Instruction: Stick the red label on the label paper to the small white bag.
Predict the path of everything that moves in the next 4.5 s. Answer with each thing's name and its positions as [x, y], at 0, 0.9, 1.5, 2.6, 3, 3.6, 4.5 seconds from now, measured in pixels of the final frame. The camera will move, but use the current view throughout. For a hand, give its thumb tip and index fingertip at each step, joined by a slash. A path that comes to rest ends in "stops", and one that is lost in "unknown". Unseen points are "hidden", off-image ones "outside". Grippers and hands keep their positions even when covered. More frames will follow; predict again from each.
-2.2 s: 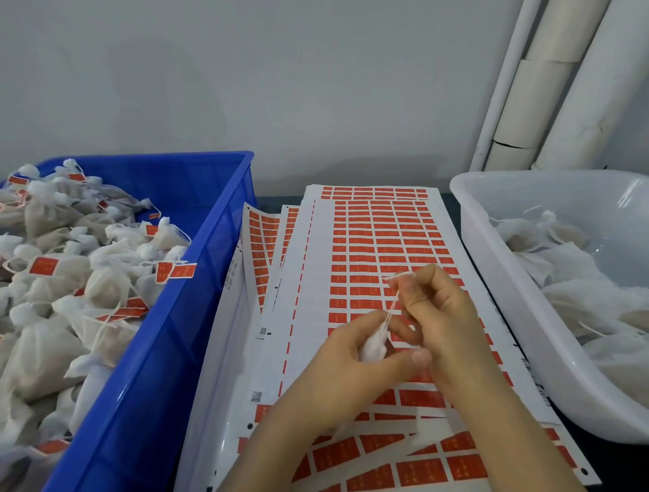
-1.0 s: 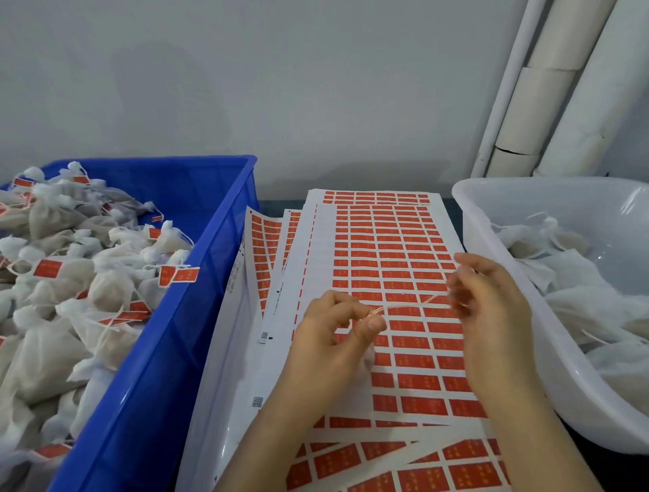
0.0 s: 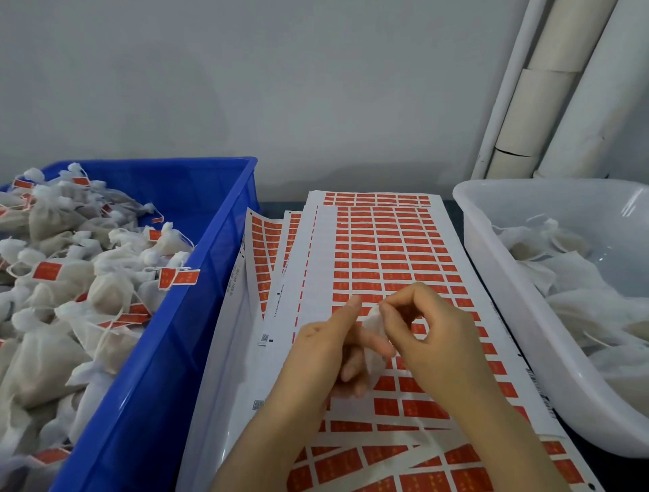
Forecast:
small white drawstring bag: [373, 347] [326, 319] [345, 329] [345, 342] [366, 361] [361, 373] [358, 380]
left hand: [359, 295]/[392, 349] [342, 314]/[345, 327] [339, 339]/[342, 312] [344, 296]/[358, 290] [364, 311]/[381, 322] [364, 322]/[377, 336] [359, 306]/[366, 306]
right hand: [374, 312]/[379, 318] [348, 338]/[343, 333] [345, 349]/[339, 344] [344, 325]/[343, 323] [372, 307]/[370, 309] [370, 303]/[363, 284] [362, 313]/[356, 315]

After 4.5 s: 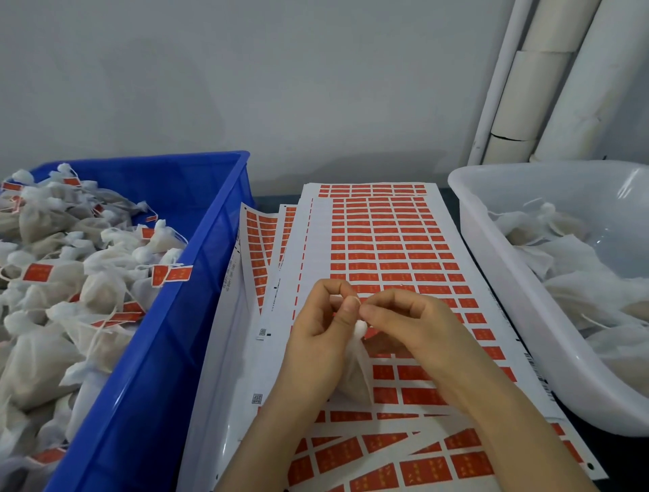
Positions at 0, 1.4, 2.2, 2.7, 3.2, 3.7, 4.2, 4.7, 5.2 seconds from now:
small white drawstring bag: [356, 370] [371, 362] [374, 396] [391, 399] [379, 403] [281, 386] [280, 381] [299, 369] [311, 377]
left hand: [354, 296]/[361, 296] [387, 311]/[386, 308] [406, 323]/[404, 347] [402, 335]/[413, 366] [392, 331]/[399, 345] [286, 310]/[289, 318] [278, 300]/[281, 306] [313, 294]/[320, 306] [316, 302]/[331, 313]
right hand: [358, 304]/[352, 306] [395, 275]/[368, 293] [406, 273]/[390, 289] [420, 268]/[407, 277] [396, 276]/[382, 281] [308, 368]/[356, 277] [319, 368]/[357, 278] [340, 341]/[379, 261] [334, 335]/[364, 295]

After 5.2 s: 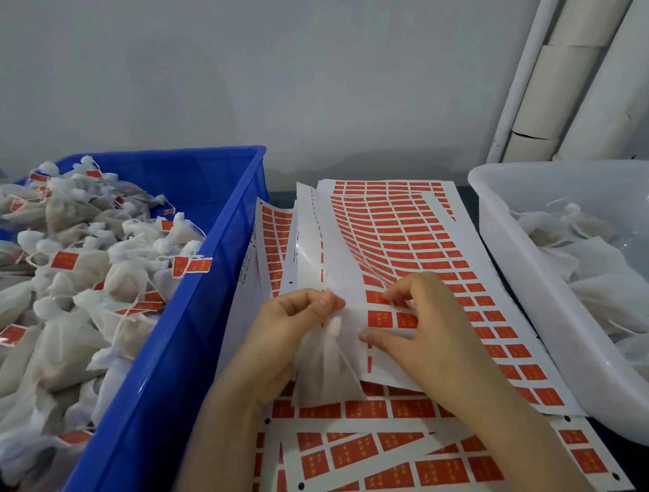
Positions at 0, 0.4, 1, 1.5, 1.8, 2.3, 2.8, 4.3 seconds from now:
small white drawstring bag: [328, 372] [329, 370] [333, 366] [341, 372] [339, 372] [325, 383] [304, 399] [358, 389]
red sticker label: [391, 320] [384, 321] [386, 318] [392, 323] [388, 323] [393, 323] [429, 299] [375, 300]
sheet of red labels: [408, 268] [409, 276] [406, 276] [409, 281] [406, 283] [404, 282] [390, 281] [390, 281]
left hand: [334, 298]/[349, 309] [330, 293]/[347, 305] [330, 296]/[348, 307] [340, 298]/[361, 308] [338, 300]/[358, 311] [331, 302]/[349, 314] [326, 324]/[334, 324] [373, 302]/[384, 287]
right hand: [350, 332]/[382, 292] [353, 331]/[362, 322] [363, 324]/[378, 319] [364, 330]/[382, 325] [372, 332]/[378, 329] [389, 305]/[399, 321] [441, 277]/[432, 290] [393, 298]/[397, 265]

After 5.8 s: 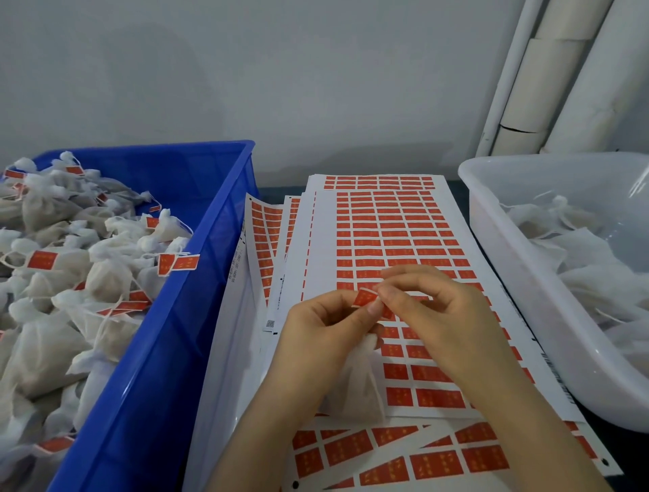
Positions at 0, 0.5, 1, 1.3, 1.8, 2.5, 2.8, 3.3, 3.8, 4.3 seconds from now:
small white drawstring bag: [359, 385] [360, 387] [376, 384] [378, 389] [357, 368] [361, 371] [365, 375] [358, 372] [365, 373] [366, 375]
red sticker label: [368, 298] [372, 291] [383, 281] [388, 289] [369, 287] [364, 287] [364, 292] [365, 292] [371, 289] [347, 307]
left hand: [385, 304]/[397, 294] [396, 299]/[356, 258] [393, 301]/[386, 268] [397, 307]/[394, 279] [358, 283]/[369, 275] [362, 287]/[365, 291] [364, 287]/[371, 296] [359, 284]/[359, 280] [363, 282]/[366, 283] [347, 306]/[352, 299]
right hand: [376, 287]/[376, 289] [390, 279]/[388, 293] [392, 270]/[394, 291] [390, 271]/[391, 275] [379, 285]/[374, 267] [364, 297]/[360, 284] [368, 290]/[366, 288] [368, 291]/[366, 286] [374, 286]/[377, 282] [339, 323]/[337, 297]

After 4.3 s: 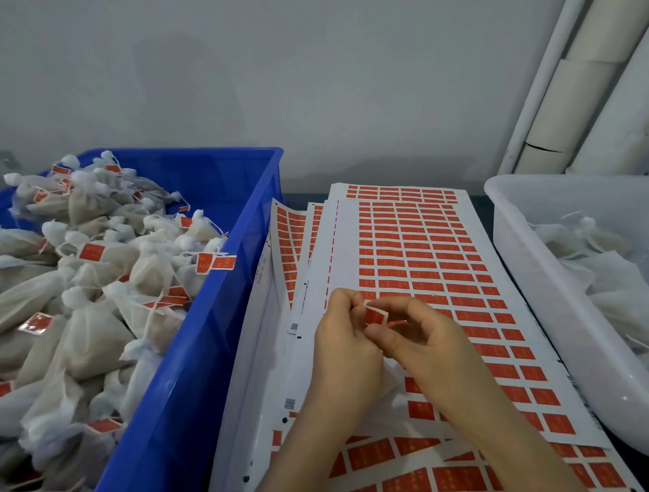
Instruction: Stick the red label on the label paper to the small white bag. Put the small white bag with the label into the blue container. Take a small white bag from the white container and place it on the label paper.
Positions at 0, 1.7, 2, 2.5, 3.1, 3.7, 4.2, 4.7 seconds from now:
small white drawstring bag: [390, 383] [235, 217] stops
sheet of red labels: [411, 285] [411, 285] [411, 285] [411, 285] [416, 294] [398, 325] [416, 333] [416, 333]
small white drawstring bag: outside outside outside outside outside [508, 280] [430, 312] [425, 321]
left hand: [373, 315]/[380, 308] [363, 308]/[377, 307] [385, 316]/[387, 310] [372, 317]/[380, 314] [415, 350]/[403, 320] [452, 391]/[422, 330] [439, 342]/[405, 267] [416, 307]/[411, 310]
right hand: [371, 330]/[367, 305] [323, 167]/[309, 159] [599, 292]/[567, 262] outside outside [435, 230]/[433, 237] [401, 283]/[397, 293] [411, 290]/[402, 259]

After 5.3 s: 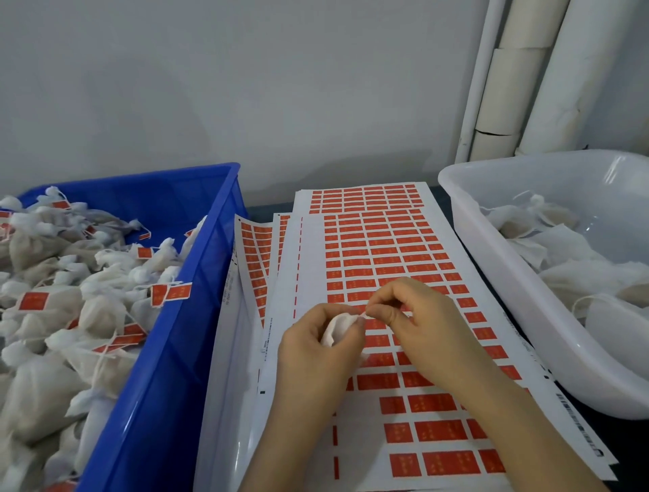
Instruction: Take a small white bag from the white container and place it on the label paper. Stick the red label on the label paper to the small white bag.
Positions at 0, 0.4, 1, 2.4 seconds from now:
small white drawstring bag: [342, 333] [346, 332] [361, 335] [311, 310]
left hand: [363, 314]/[357, 314] [365, 314]/[360, 311] [382, 325]/[382, 339] [319, 299]/[319, 284]
right hand: [362, 301]/[364, 309] [402, 275]/[407, 273] [393, 273]/[383, 292] [334, 323]/[335, 326]

